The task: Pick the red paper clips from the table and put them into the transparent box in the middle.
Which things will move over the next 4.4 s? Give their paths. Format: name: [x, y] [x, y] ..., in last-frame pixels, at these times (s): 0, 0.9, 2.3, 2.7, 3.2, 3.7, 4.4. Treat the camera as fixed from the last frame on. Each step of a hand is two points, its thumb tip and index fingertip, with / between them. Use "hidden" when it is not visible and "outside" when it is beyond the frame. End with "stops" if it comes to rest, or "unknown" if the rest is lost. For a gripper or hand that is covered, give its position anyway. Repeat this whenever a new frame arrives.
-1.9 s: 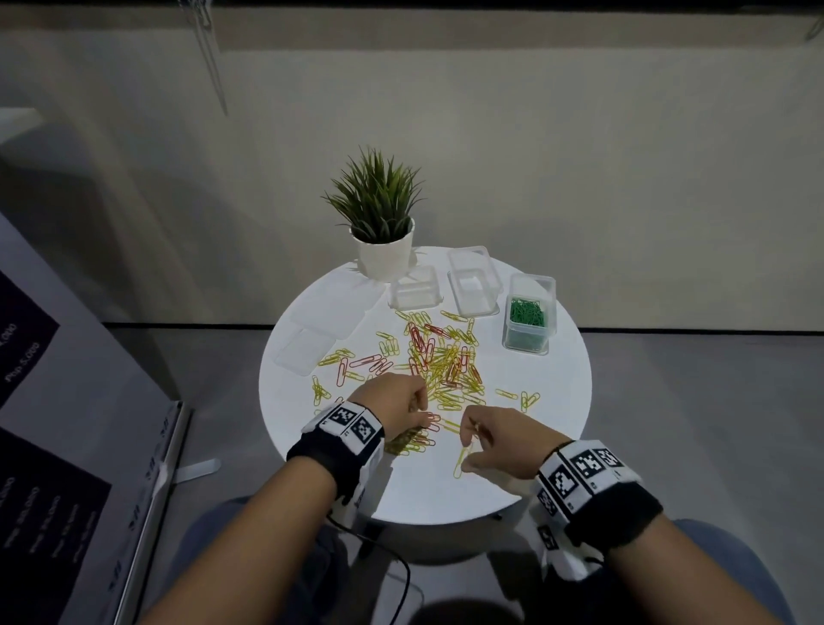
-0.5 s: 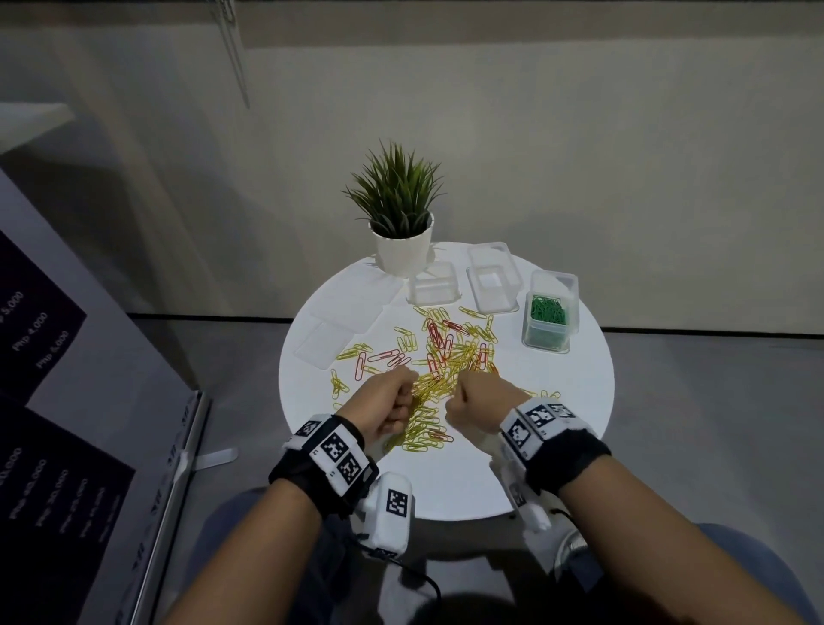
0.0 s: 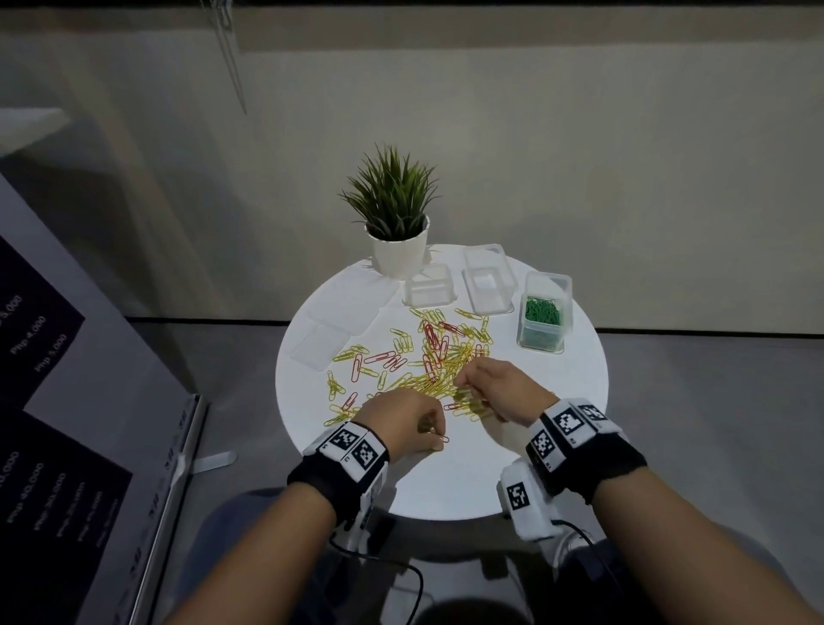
bunch of red paper clips: hidden [378, 371] [359, 369] [367, 369] [375, 369] [391, 368] hidden
left hand: [444, 437]/[441, 428] [384, 360]/[380, 367] [368, 341]/[367, 356] [404, 390]/[398, 385] [393, 370]/[395, 380] [401, 338]/[403, 358] [411, 354]/[424, 368]
right hand: [469, 372]/[462, 387] [450, 396]/[455, 402] [467, 370]/[476, 379] [464, 384]/[474, 380] [485, 354]/[489, 370] [480, 339]/[498, 359] [477, 373]/[483, 363]

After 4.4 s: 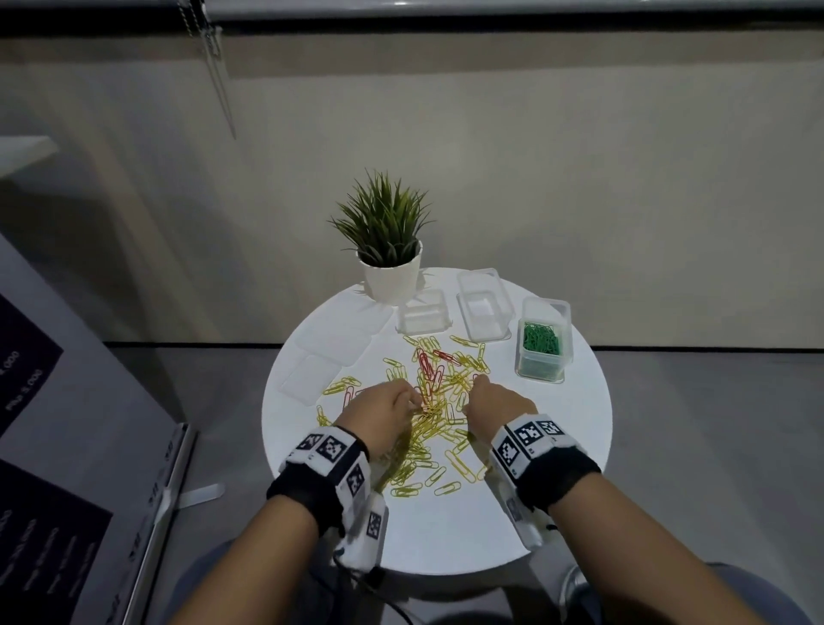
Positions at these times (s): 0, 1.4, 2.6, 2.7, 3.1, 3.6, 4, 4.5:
left hand: [404, 388]/[418, 401] [446, 403]/[459, 410] [486, 386]/[482, 385] [482, 388]/[480, 389] [425, 355]/[419, 369] [417, 362]/[430, 368] [414, 385]/[413, 402] [423, 348]/[407, 360]
right hand: [474, 406]/[480, 393] [509, 392]/[494, 402] [522, 381]/[525, 397] [506, 392]/[519, 403] [509, 394]/[513, 406] [469, 371]/[456, 381] [448, 349]/[449, 350] [459, 335]/[459, 349]

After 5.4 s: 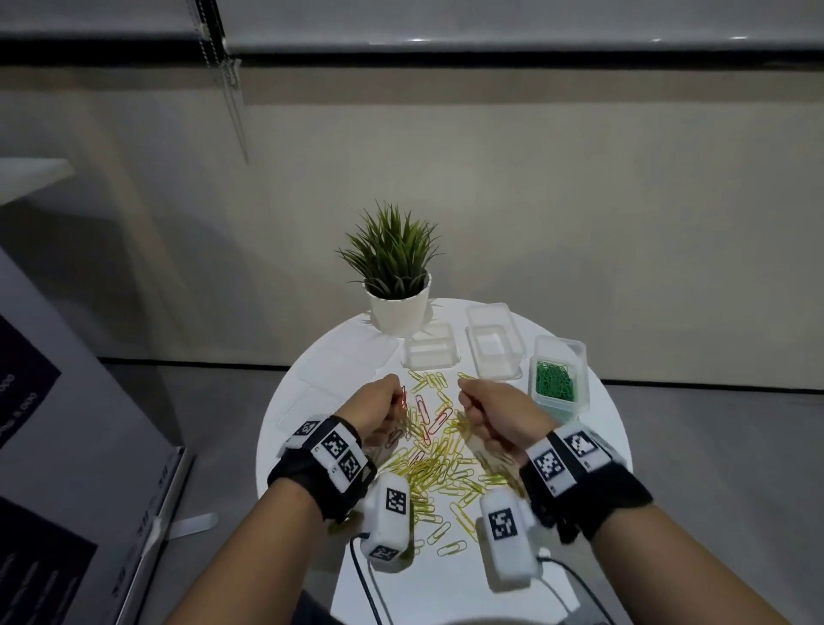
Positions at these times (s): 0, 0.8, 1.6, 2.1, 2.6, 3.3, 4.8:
small square clear box: [430, 348] [430, 348] [390, 367] [408, 361] [428, 356] [425, 358] [412, 357]
bunch of red paper clips: [400, 398] [373, 407] [340, 414] [407, 360] [410, 360] stops
left hand: [398, 391]/[394, 404] [374, 397]/[363, 409] [348, 399]/[336, 413] [397, 333]/[389, 349] [421, 352]/[417, 357] [414, 343]/[425, 342] [410, 396]/[418, 408]
right hand: [461, 380]/[468, 403] [435, 381]/[436, 386] [383, 341]/[390, 342] [421, 356]/[418, 319] [425, 363]/[425, 330] [448, 366]/[441, 344] [452, 341]/[437, 343]

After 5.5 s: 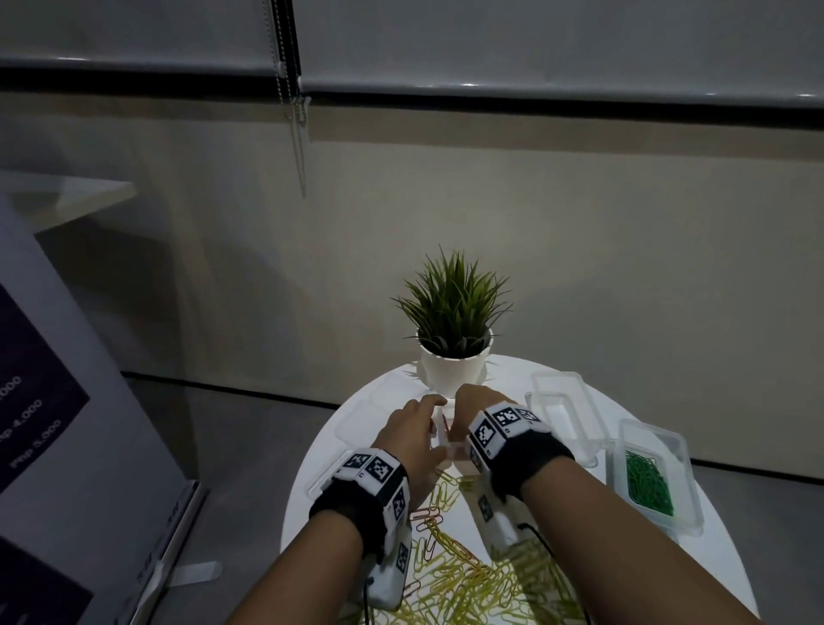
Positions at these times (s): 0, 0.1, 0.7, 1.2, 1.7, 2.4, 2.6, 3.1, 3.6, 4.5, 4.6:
small square clear box: [449, 438] [451, 440] [467, 433] stops
small bunch of red paper clips: hidden hidden hidden hidden [510, 523] [504, 518] [502, 517] [534, 526] [502, 530] [443, 537] [427, 552]
left hand: [450, 447]/[445, 397] [451, 450]/[444, 398] [408, 447]/[416, 453] [425, 509]/[415, 502] [424, 513]/[414, 500] [403, 465]/[398, 513] [410, 503]/[414, 528] [451, 540]/[442, 523] [436, 513]/[428, 514] [398, 521]/[371, 520] [392, 523]/[373, 524]
right hand: [449, 423]/[459, 407] [456, 428]/[466, 413] [524, 499]/[526, 491] [484, 532]/[487, 539] [492, 527]/[506, 545] [476, 534]/[482, 532] [482, 523]/[493, 532] [527, 505]/[516, 513] [449, 525]/[460, 515] [431, 531]/[422, 555] [413, 549]/[408, 562]

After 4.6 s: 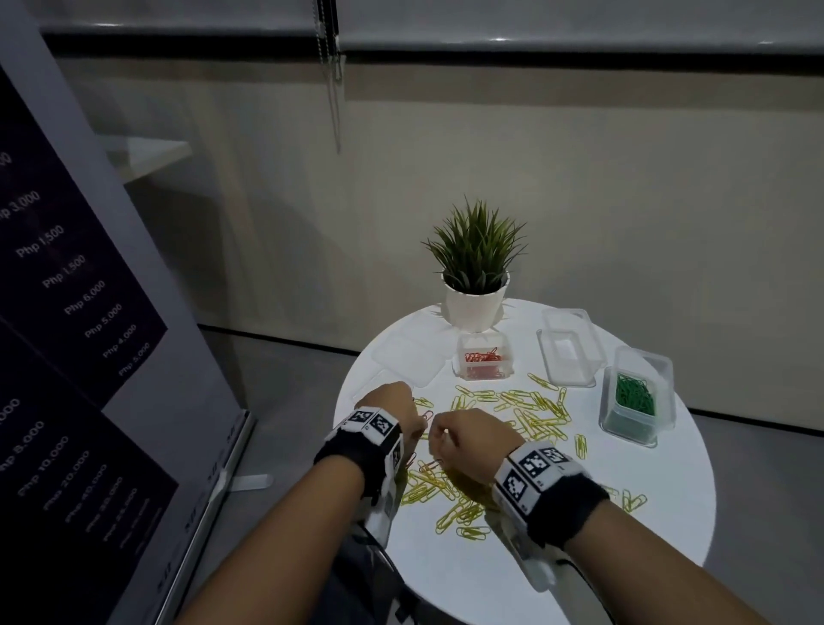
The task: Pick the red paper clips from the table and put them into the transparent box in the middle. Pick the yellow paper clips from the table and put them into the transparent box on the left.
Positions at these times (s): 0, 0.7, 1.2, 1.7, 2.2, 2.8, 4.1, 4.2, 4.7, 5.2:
small bunch of red paper clips: [448, 436] [506, 422] [488, 380] [475, 348] [483, 356] hidden hidden hidden hidden hidden
left hand: [420, 422]/[405, 422] [407, 402]/[401, 427] [423, 452]/[404, 452] [416, 453]/[402, 454] [423, 427]/[412, 435] [478, 332]/[474, 329] [508, 446]/[509, 446] [510, 456]/[514, 453] [484, 378]/[483, 382] [417, 371]/[422, 362]
right hand: [438, 432]/[433, 443] [496, 400]/[496, 410] [526, 363]/[520, 369] [480, 364]/[473, 344] [491, 454]/[487, 453] [501, 438]/[501, 450] [539, 425]/[534, 429] [544, 424]/[541, 434] [546, 469]/[527, 430] [524, 421]/[543, 391]

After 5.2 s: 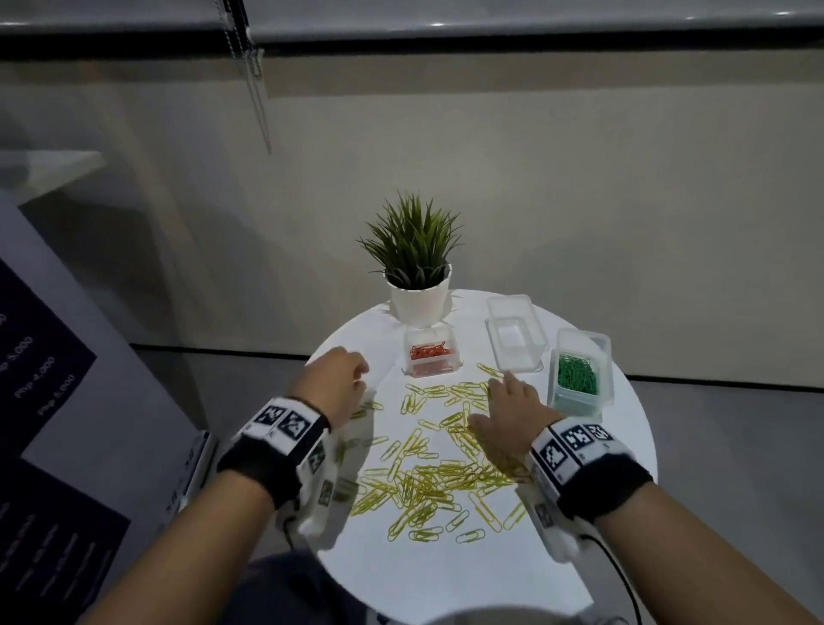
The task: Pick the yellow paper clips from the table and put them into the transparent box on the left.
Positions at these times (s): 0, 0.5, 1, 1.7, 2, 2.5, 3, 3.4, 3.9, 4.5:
long clear plastic box: [515, 334] [515, 334] [515, 334] [515, 334] [515, 334] [512, 326] [511, 353] stops
pile of yellow paper clips: [435, 474] [462, 474] [450, 473] [443, 478] [441, 475] [465, 468] [450, 478] [446, 462] [449, 433] [458, 431]
left hand: [361, 375]/[366, 365] [418, 509]/[387, 448] [399, 441]/[373, 402] [399, 427]/[390, 387] [408, 460]/[405, 414] [452, 424]/[456, 386] [428, 427]/[420, 392] [440, 494]/[425, 421] [436, 436]/[435, 419] [441, 429]/[437, 418]
right hand: [474, 413]/[492, 380] [494, 499]/[541, 440] [473, 466]/[521, 430] [452, 403]/[484, 374] [446, 429]/[466, 397] [504, 363]/[504, 327] [481, 438]/[508, 406] [454, 488]/[471, 406] [484, 437]/[463, 415] [483, 432]/[483, 427]

